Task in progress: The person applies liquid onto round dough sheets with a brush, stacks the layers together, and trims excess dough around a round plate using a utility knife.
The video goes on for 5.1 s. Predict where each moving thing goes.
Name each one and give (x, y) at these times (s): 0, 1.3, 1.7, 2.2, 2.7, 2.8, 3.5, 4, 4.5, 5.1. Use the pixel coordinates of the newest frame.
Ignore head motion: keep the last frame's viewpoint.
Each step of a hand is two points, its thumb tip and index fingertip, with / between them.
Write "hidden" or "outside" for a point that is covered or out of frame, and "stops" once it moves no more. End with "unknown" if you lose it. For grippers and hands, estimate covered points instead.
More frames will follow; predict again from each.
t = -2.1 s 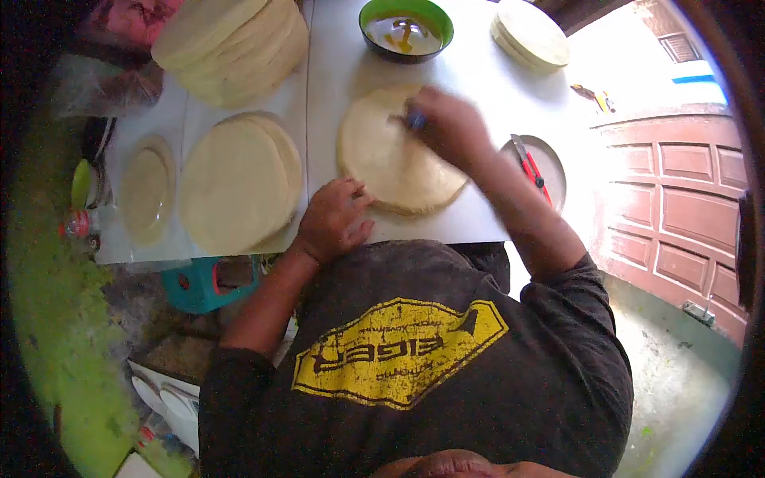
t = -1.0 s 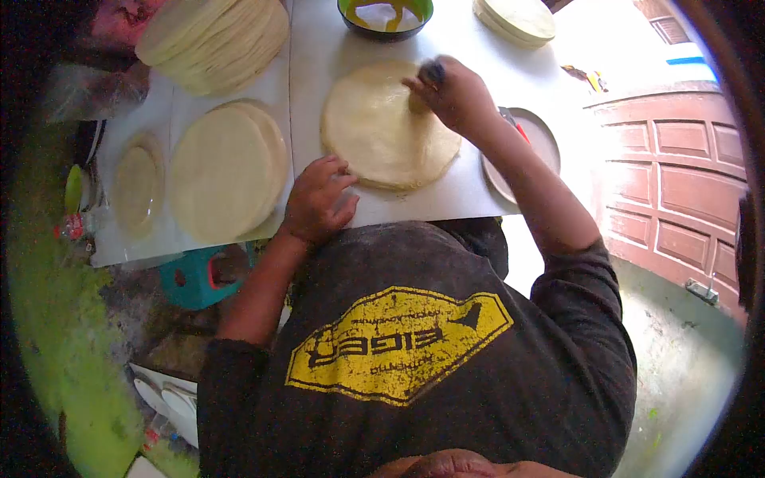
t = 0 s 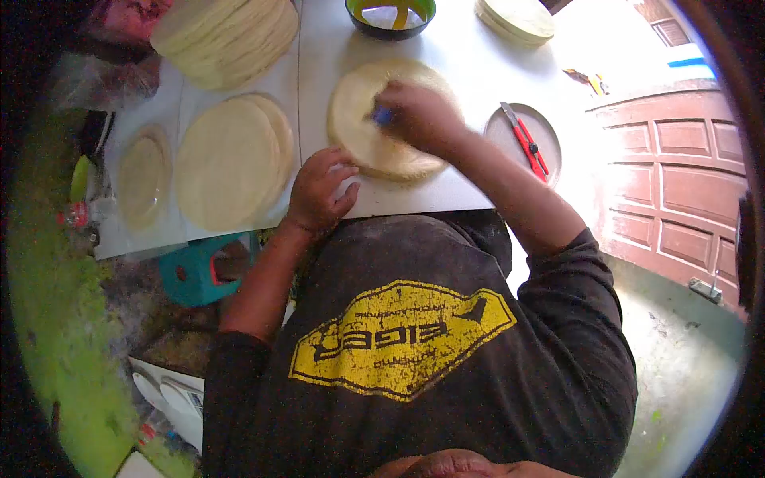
pastry brush with blue-tipped wooden handle: (382, 115) (409, 12) stops
round dough sheet: (228, 164) (224, 163) (224, 166) (222, 165) (221, 167) (216, 167) (242, 62) (395, 96) (395, 114) (397, 117)
left hand: (352, 186)/(351, 171) (240, 208)/(235, 203) (246, 224)/(236, 212) (233, 212)/(228, 202) (206, 208)/(199, 196) (185, 195)/(181, 189) (155, 87)/(162, 78) (359, 120)/(364, 104) (357, 162)/(364, 147) (363, 100)/(353, 75)
right hand: (385, 122)/(387, 113) (265, 197)/(251, 179) (269, 198)/(259, 186) (257, 181)/(251, 176) (226, 142)/(216, 140) (207, 130)/(200, 127) (255, 8)/outside (453, 110)/(445, 102) (448, 159)/(439, 151) (434, 90)/(436, 77)

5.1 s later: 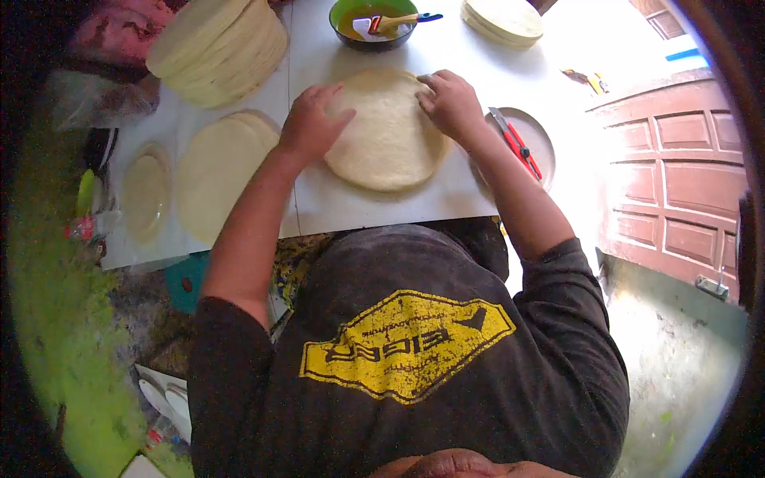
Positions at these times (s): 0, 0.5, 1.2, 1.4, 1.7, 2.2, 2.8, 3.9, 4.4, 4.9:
round grey plate: (518, 153) (518, 153) (518, 153) (518, 153) (518, 153) (518, 153) (518, 153) (518, 153) (511, 156) (456, 150)
red utility knife: (516, 145) (516, 145) (516, 145) (516, 145) (516, 145) (516, 145) (516, 145) (511, 134) (557, 144) (544, 104)
left hand: (350, 114)/(340, 90) (353, 90)/(346, 78) (355, 75)/(351, 71) (355, 77)/(350, 71) (348, 89)/(344, 74) (351, 98)/(345, 73) (373, 165)/(355, 117) (353, 202)/(350, 164) (380, 203)/(380, 173) (386, 129)/(385, 124)
right hand: (421, 100)/(422, 86) (414, 86)/(419, 81) (401, 79)/(407, 72) (404, 76)/(409, 69) (413, 85)/(417, 76) (425, 88)/(427, 71) (367, 144)/(367, 103) (515, 149)/(525, 136) (551, 149)/(553, 150) (509, 105)/(515, 91)

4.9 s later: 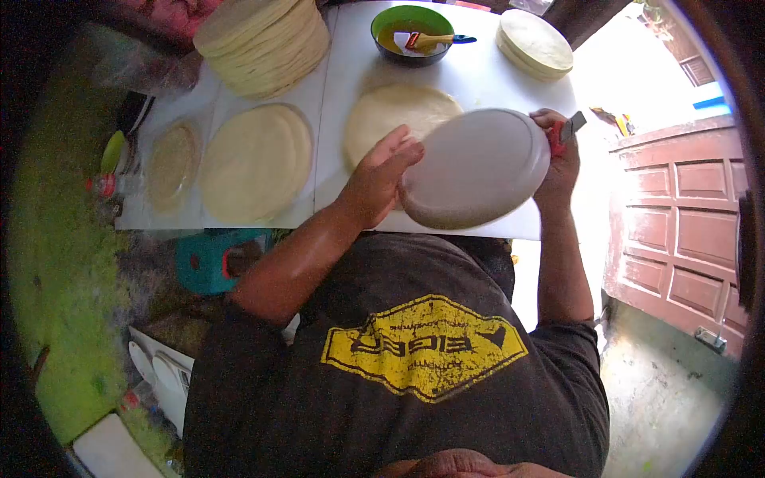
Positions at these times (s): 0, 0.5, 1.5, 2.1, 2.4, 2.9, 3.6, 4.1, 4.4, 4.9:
round grey plate: (473, 168) (411, 137) stops
red utility knife: (562, 134) (472, 123) (454, 112) (456, 109) (454, 106) (467, 130) (441, 63) (449, 78) (467, 75) (428, 108)
left hand: (410, 139)/(411, 135) (383, 143)/(367, 118) (393, 161)/(379, 123) (395, 158)/(405, 128) (395, 162)/(410, 133) (425, 181)/(432, 140) (429, 183)/(438, 139) (427, 183)/(435, 141) (430, 183)/(438, 139) (443, 199)/(440, 148)
right hand: (529, 132)/(536, 119) (468, 130)/(459, 115) (457, 129)/(463, 121) (455, 128)/(465, 125) (456, 129)/(466, 126) (468, 151)/(474, 133) (474, 104)/(453, 70) (462, 92)/(460, 74) (477, 111)/(477, 82) (467, 130)/(462, 113)

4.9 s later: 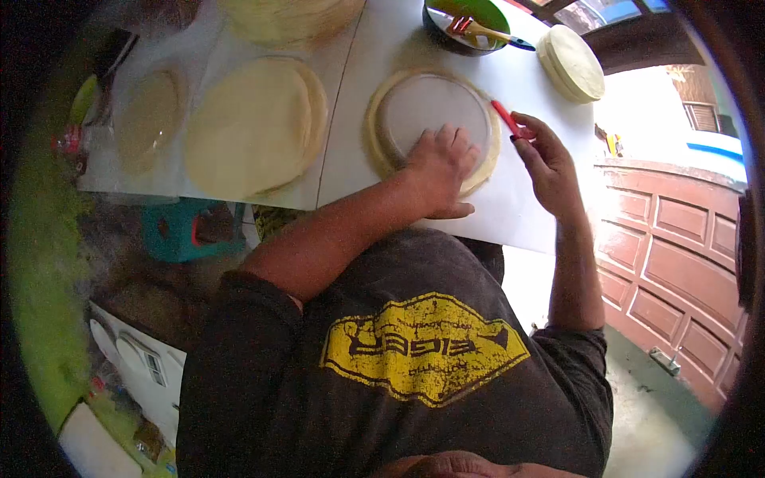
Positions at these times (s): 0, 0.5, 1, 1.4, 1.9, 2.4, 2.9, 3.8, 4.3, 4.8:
red utility knife: (509, 122) (463, 124) (414, 129) (376, 136) (391, 73) (410, 66) (472, 76) (493, 204) (486, 205) (474, 208)
left hand: (465, 200)/(473, 147) (464, 218)/(473, 178) (473, 221)/(481, 183) (458, 204)/(470, 153) (455, 203)/(471, 152) (458, 191)/(473, 151) (458, 187)/(471, 151) (458, 148)/(474, 141) (475, 141)/(486, 138) (480, 146)/(494, 143)
right hand: (516, 143)/(512, 122) (432, 158)/(432, 153) (392, 161)/(386, 148) (380, 113)/(372, 101) (404, 68)/(411, 59) (430, 59)/(417, 55) (495, 83)/(471, 73) (485, 211)/(487, 199) (481, 197)/(481, 198) (471, 195)/(467, 199)

